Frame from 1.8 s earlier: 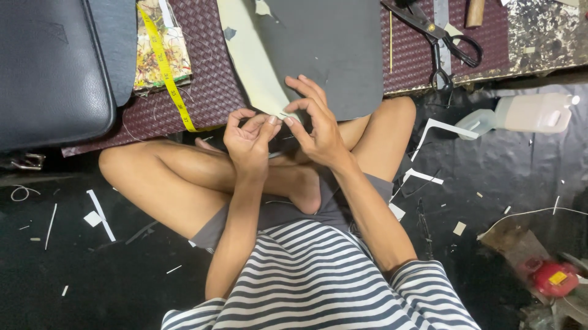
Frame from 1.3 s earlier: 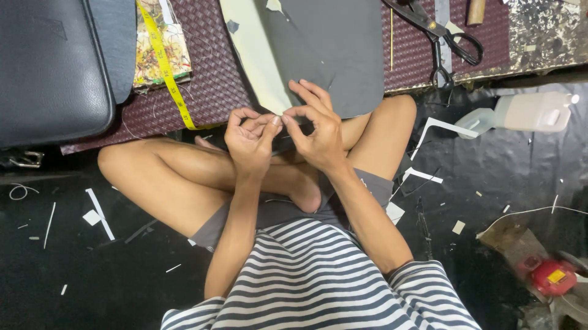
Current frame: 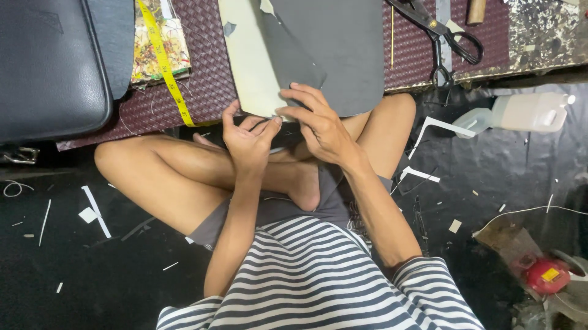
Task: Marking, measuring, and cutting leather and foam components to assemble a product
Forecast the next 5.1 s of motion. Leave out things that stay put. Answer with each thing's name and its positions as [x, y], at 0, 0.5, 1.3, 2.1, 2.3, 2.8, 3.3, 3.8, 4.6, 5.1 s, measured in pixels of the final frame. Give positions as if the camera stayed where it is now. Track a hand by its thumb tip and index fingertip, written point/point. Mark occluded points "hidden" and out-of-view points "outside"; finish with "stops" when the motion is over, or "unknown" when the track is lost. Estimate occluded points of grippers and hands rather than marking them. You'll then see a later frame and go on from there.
gray leather and cream foam panel: [306, 53] [310, 50] [307, 50] [301, 36] [289, 30] [272, 49] [283, 44] [336, 62] [311, 43] [277, 14]
black-handled scissors: [435, 30] [435, 30] [435, 30] [435, 30] [435, 30] [435, 30] [435, 30] [454, 47] [436, 50] [426, 57]
left hand: [276, 118]/[239, 99] [273, 117]/[244, 105] [281, 117]/[251, 109] [272, 114]/[242, 89] [247, 120]/[216, 103] [265, 142]/[250, 166] [220, 93]/[190, 31] [265, 17]/[246, 13] [301, 51]/[287, 38] [252, 25]/[235, 5]
right hand: [300, 113]/[280, 112] [286, 110]/[292, 112] [291, 108]/[300, 108] [300, 82]/[308, 65] [358, 61]/[375, 49] [337, 102]/[363, 79] [289, 124]/[271, 110] [491, 73]/[498, 59] [444, 98]/[460, 75] [437, 96]/[449, 72]

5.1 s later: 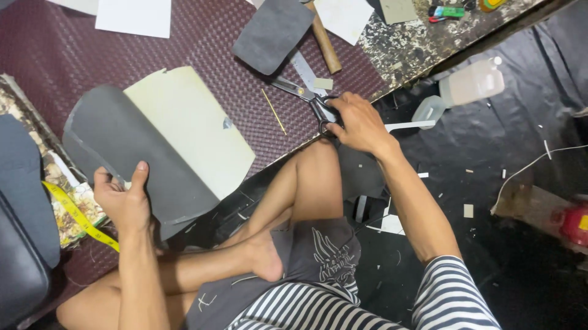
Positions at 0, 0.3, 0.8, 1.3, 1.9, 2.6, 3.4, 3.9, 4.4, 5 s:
gray leather and cream foam panel: [158, 147] [155, 148] [150, 140] [150, 146] [144, 143] [148, 138] [145, 145] [144, 148] [145, 153] [143, 158]
black-handled scissors: [310, 97] [313, 121] [396, 55] [378, 45] stops
small gray leather piece: [272, 35] [272, 35] [272, 35] [272, 35] [351, 19] [395, 15] stops
steel ruler: [300, 66] [300, 66] [300, 66] [300, 66] [300, 66] [300, 66] [300, 66] [295, 59] [291, 55] [315, 79]
small beige card: [322, 83] [322, 83] [322, 83] [322, 83] [322, 83] [322, 83] [320, 80] [329, 45] stops
left hand: [141, 168]/[120, 162] [145, 166]/[96, 151] [137, 165]/[80, 154] [141, 170]/[89, 155] [136, 170]/[88, 151] [138, 164]/[101, 144] [135, 169]/[98, 151] [135, 170]/[98, 153] [134, 167]/[87, 157] [133, 172]/[88, 163]
right hand: [332, 127]/[331, 103] [345, 143]/[329, 134] [394, 64]/[394, 55] [298, 79]/[327, 30] [334, 26]/outside [386, 45]/[421, 24] [323, 88]/[324, 82] [325, 118]/[334, 102] [323, 116]/[332, 102] [363, 154]/[355, 134]

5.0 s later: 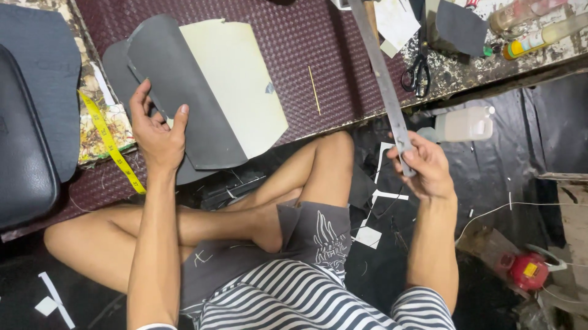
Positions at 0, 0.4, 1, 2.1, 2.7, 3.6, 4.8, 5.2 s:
steel ruler: [379, 73] [328, 115] [240, 123] [246, 122] [245, 118] [245, 120] [243, 112] [244, 110]
left hand: [183, 107]/[145, 83] [185, 115]/[146, 93] [180, 123]/[155, 97] [231, 124]/[234, 102] [232, 125]/[232, 109] [230, 125]/[231, 108] [232, 139]/[228, 105] [235, 138]/[229, 107]
right hand: [406, 152]/[398, 133] [322, 232]/[322, 212] [283, 231]/[276, 216] [287, 228]/[282, 190] [287, 227]/[284, 190] [287, 227]/[282, 188] [279, 200]/[272, 181] [281, 198]/[274, 178]

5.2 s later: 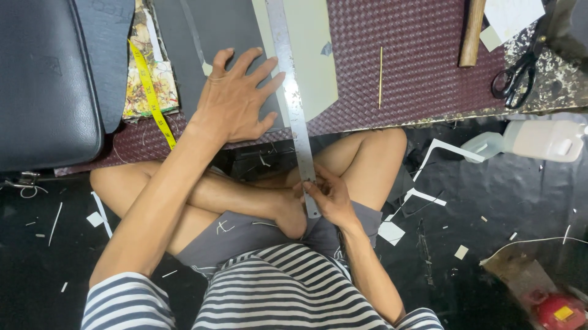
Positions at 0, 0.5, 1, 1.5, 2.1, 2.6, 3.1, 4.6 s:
thin yellow stick: [380, 77] [380, 77] [380, 77] [380, 77] [380, 77] [380, 77] [377, 76] [291, 128]
left hand: [273, 111]/[275, 74] [273, 113]/[273, 76] [273, 113]/[274, 76] [272, 114]/[273, 77] [271, 115]/[275, 78] [295, 109]/[273, 79] [291, 112]/[278, 74] [273, 101]/[280, 74]
right hand: [306, 187]/[305, 162] [305, 187]/[303, 164] [304, 187]/[303, 164] [305, 189]/[304, 165] [306, 190]/[303, 166] [366, 134]/[372, 121] [386, 90]/[391, 73] [308, 138]/[298, 131]

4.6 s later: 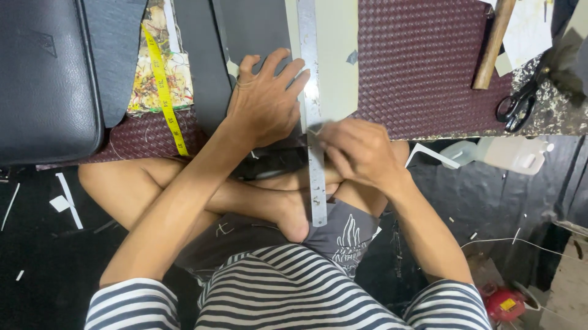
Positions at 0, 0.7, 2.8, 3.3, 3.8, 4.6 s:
steel ruler: [311, 87] [321, 69] [310, 28] [311, 39] [333, 77] [441, 66]
thin yellow stick: [315, 134] [314, 55] hidden [375, 31] [393, 50] [415, 74]
left hand: [292, 98]/[304, 71] [298, 87]/[308, 69] [294, 87]/[313, 71] [294, 92]/[313, 71] [298, 87]/[304, 58] [301, 107]/[298, 67]
right hand: [329, 145]/[321, 136] [316, 44]/[315, 43] unknown

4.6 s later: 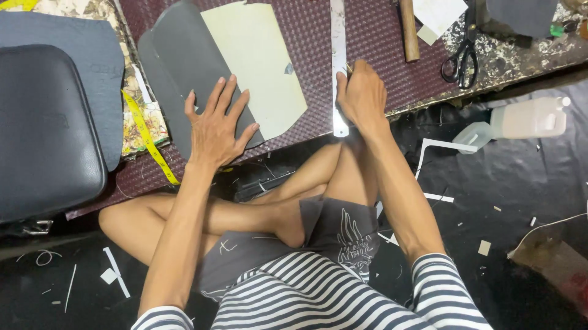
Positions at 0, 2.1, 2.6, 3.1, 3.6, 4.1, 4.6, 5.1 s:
gray leather and cream foam panel: [223, 75] hidden [227, 76] [232, 88] [240, 112] [246, 85] [259, 111] [260, 103]
black-handled scissors: [464, 51] [419, 147] [405, 167] [405, 187] [402, 189] [364, 184] [295, 185] [290, 177]
thin yellow stick: [349, 69] [356, 82] stops
right hand: [341, 75]/[353, 79] [406, 185]/[405, 168] [387, 188]/[389, 182] [384, 210]/[388, 204] [380, 214]/[385, 206] [346, 224]/[355, 214] [289, 222]/[298, 216] [297, 202]/[298, 207]

